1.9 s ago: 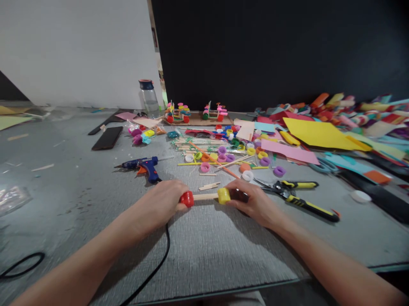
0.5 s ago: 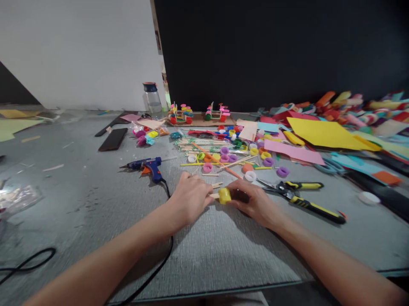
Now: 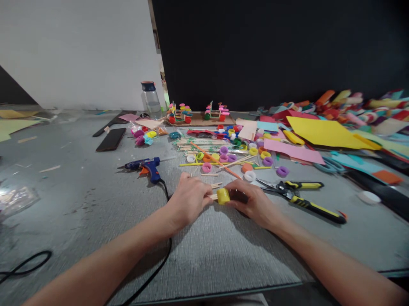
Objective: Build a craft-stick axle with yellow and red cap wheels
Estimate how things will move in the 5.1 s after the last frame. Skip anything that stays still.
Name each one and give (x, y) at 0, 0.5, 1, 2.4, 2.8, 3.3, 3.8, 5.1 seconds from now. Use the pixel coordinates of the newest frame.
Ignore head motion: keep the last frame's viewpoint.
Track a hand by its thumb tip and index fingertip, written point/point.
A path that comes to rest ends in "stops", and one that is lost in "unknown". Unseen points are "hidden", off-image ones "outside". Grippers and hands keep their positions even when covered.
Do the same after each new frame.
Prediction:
craft sticks with red cap: (214, 196) (214, 197) (211, 197) (200, 198) stops
left hand: (213, 199)/(208, 203) (213, 199)/(208, 204) (214, 204)/(207, 201) (190, 204)/(184, 210) (189, 204)/(183, 206) (186, 207)/(182, 201) (187, 206)/(182, 203) (188, 206)/(184, 206)
right hand: (225, 201)/(224, 195) (225, 201)/(224, 194) (225, 203)/(221, 191) (227, 201)/(225, 195) (228, 201)/(224, 195) (228, 204)/(223, 186) (227, 199)/(222, 192) (226, 200)/(225, 194)

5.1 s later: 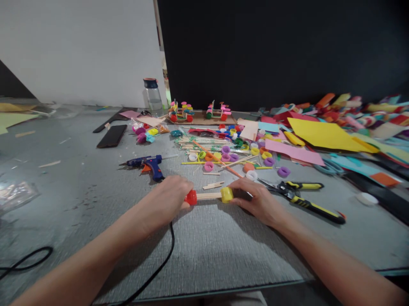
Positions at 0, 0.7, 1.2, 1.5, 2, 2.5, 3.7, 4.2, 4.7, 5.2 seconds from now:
craft sticks with red cap: (203, 196) (214, 197) (199, 207) (199, 207) (199, 207) (190, 211) (198, 199) (199, 199) (205, 196) (205, 196)
left hand: (191, 204)/(187, 204) (211, 195)/(207, 201) (210, 203)/(205, 208) (210, 203)/(208, 208) (211, 203)/(207, 209) (211, 203)/(207, 209) (182, 205)/(185, 184) (180, 211)/(181, 200) (193, 208)/(192, 196) (194, 204)/(193, 201)

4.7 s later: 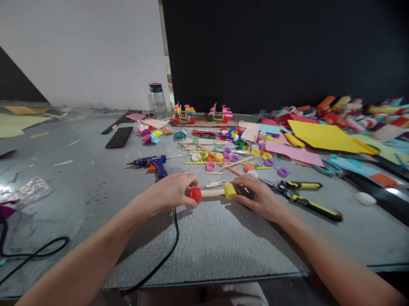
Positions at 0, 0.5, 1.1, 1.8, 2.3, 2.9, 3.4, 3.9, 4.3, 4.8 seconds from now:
craft sticks with red cap: (207, 193) (208, 194) (206, 195) (206, 196) (206, 197) (211, 206) (198, 216) (198, 211) (197, 211) (188, 208)
yellow cap: (230, 190) (230, 191) (229, 193) hidden hidden (234, 199) (232, 198) (229, 198) (228, 199) (226, 201)
left hand: (196, 204)/(195, 193) (197, 200)/(196, 198) (198, 200)/(200, 196) (201, 202)/(202, 198) (202, 203)/(202, 201) (205, 210)/(204, 191) (223, 206)/(212, 213) (220, 205)/(215, 213) (219, 204)/(213, 213) (218, 205)/(211, 205)
right hand: (233, 195)/(231, 186) (232, 196)/(229, 187) (213, 198)/(213, 196) (211, 197)/(210, 198) (211, 199)/(210, 201) (232, 201)/(230, 191) (233, 204)/(231, 198) (230, 204)/(224, 198) (230, 204)/(224, 201) (226, 206)/(223, 201)

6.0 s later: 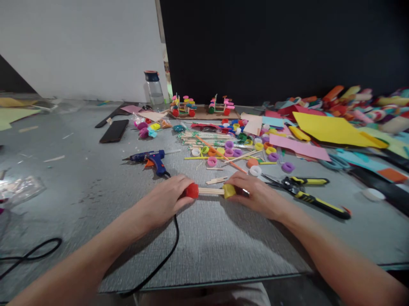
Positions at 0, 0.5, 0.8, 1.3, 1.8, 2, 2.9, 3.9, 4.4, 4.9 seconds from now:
craft sticks with red cap: (205, 191) (206, 192) (205, 192) (205, 191) (205, 192) (205, 192) (206, 191) (217, 188) (219, 189) (214, 188)
yellow cap: (229, 190) (228, 189) (229, 189) (228, 190) (229, 189) (229, 189) (229, 188) (228, 189) (228, 189) (239, 175)
left hand: (193, 197)/(195, 191) (195, 197)/(194, 195) (195, 197)/(193, 196) (194, 197)/(194, 194) (194, 196)/(193, 194) (194, 197)/(193, 194) (195, 201)/(192, 194) (213, 188)/(209, 192) (216, 189)/(210, 195) (210, 190)/(208, 192)
right hand: (228, 196)/(225, 191) (228, 193)/(222, 186) (228, 194)/(222, 189) (227, 195)/(221, 190) (228, 194)/(222, 190) (227, 194)/(222, 190) (228, 193)/(229, 192) (229, 195)/(225, 189) (228, 195)/(224, 189) (237, 179)/(233, 169)

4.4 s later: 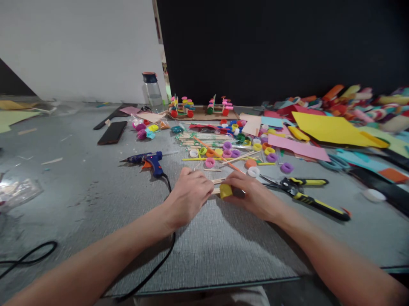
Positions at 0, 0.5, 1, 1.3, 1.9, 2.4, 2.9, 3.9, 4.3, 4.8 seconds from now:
craft sticks with red cap: (216, 190) (211, 190) (199, 195) (200, 195) (209, 192) (209, 192) (209, 192) (208, 192) (200, 194) (201, 193)
yellow cap: (226, 190) (236, 176) (229, 189) (233, 191) (226, 190) (222, 191) (222, 191) stops
left hand: (214, 191)/(207, 197) (207, 192)/(205, 194) (190, 198)/(192, 178) (196, 200)/(199, 189) (202, 194)/(200, 194) (204, 194)/(200, 196) (203, 193)/(197, 200) (204, 194)/(197, 201) (200, 204)/(197, 189) (195, 193)/(196, 193)
right hand: (225, 197)/(222, 191) (234, 181)/(231, 171) (234, 195)/(230, 189) (236, 199)/(229, 183) (227, 195)/(224, 188) (224, 197)/(220, 189) (223, 197)/(220, 188) (223, 197)/(221, 189) (222, 196)/(221, 188) (226, 194)/(222, 185)

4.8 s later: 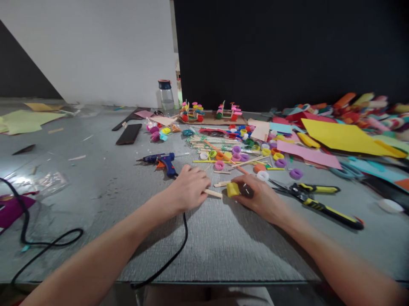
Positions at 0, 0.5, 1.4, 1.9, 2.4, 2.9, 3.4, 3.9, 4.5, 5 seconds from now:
craft sticks with red cap: (211, 193) (204, 196) (142, 131) (117, 161) (165, 196) (183, 182) (181, 161) stops
blue hot glue gun: (164, 160) (164, 160) (167, 172) (190, 164) (239, 148) (255, 158) (260, 177) (258, 184) stops
left hand: (206, 192)/(206, 192) (216, 189)/(210, 195) (146, 120)/(169, 134) (115, 145)/(141, 156) (175, 191)/(182, 197) (191, 181)/(199, 182) (176, 165)/(183, 158) (174, 164)/(184, 156) (174, 164)/(182, 156) (174, 164)/(181, 159)
right hand: (236, 195)/(231, 186) (234, 198)/(228, 187) (177, 167)/(180, 161) (160, 158)/(163, 154) (238, 166)/(239, 171) (256, 171)/(245, 174) (262, 192)/(240, 196) (256, 204)/(237, 198) (251, 204)/(240, 199) (251, 200)/(238, 200)

